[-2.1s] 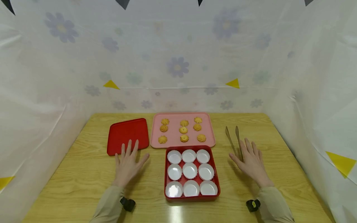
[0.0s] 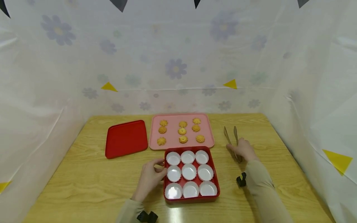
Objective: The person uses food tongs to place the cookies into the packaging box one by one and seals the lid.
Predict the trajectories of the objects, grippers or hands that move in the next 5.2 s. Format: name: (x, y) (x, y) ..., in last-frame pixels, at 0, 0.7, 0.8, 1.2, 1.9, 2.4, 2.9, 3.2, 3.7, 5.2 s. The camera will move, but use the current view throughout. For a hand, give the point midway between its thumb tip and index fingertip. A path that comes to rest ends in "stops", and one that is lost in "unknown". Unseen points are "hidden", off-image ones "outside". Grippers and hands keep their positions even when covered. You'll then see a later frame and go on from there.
metal food tongs: (233, 141) (232, 139) (232, 139) (232, 135) (216, 141) (211, 139) (209, 140) stops
right hand: (233, 149) (234, 146) (235, 145) (236, 142) (223, 147) (218, 147) (215, 147) (214, 147) (215, 147) (214, 142)

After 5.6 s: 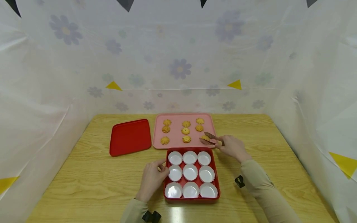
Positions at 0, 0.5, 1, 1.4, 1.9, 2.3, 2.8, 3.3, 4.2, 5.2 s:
metal food tongs: (212, 139) (211, 138) (210, 136) (204, 134) (190, 148) (185, 154) (184, 154) (185, 154) (203, 136) (208, 129)
golden swirl cookie: (205, 138) (206, 137) (205, 135) (196, 132) (181, 147) (177, 155) (176, 155) (176, 160) stops
right hand: (217, 142) (218, 143) (219, 141) (211, 139) (198, 151) (195, 158) (195, 159) (194, 158) (208, 140) (213, 134)

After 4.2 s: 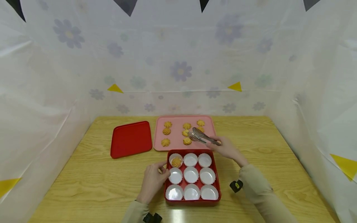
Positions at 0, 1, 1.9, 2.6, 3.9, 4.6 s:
metal food tongs: (204, 138) (208, 131) stops
right hand: (208, 142) (214, 136) stops

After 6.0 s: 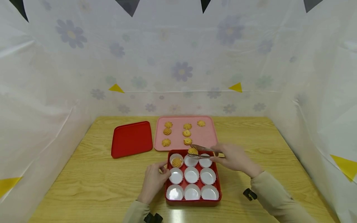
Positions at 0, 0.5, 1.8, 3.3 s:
metal food tongs: (204, 153) (202, 157) (201, 152) (207, 124)
golden swirl cookie: (193, 151) (192, 157) (190, 162) (190, 162)
right hand: (213, 158) (210, 160) (208, 155) (212, 128)

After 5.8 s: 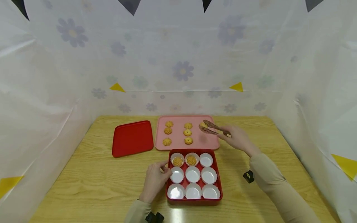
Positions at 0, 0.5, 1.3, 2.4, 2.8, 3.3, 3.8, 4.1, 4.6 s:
metal food tongs: hidden (217, 139) (217, 155) (214, 156) (214, 156) (213, 154) (212, 141) (209, 139) (202, 140)
golden flower-shaped cookie: hidden (206, 136) (207, 156) (206, 158) (205, 162) stops

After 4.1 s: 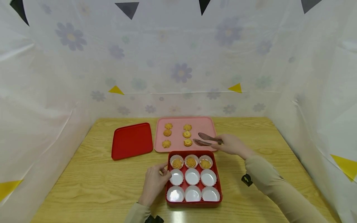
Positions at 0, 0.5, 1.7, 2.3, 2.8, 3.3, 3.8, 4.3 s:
metal food tongs: (208, 141) (201, 141) (194, 142) (194, 142) (193, 142) (193, 142) (194, 139) (196, 140)
right hand: (213, 145) (208, 147) (201, 146) (201, 145) (200, 145) (201, 145) stops

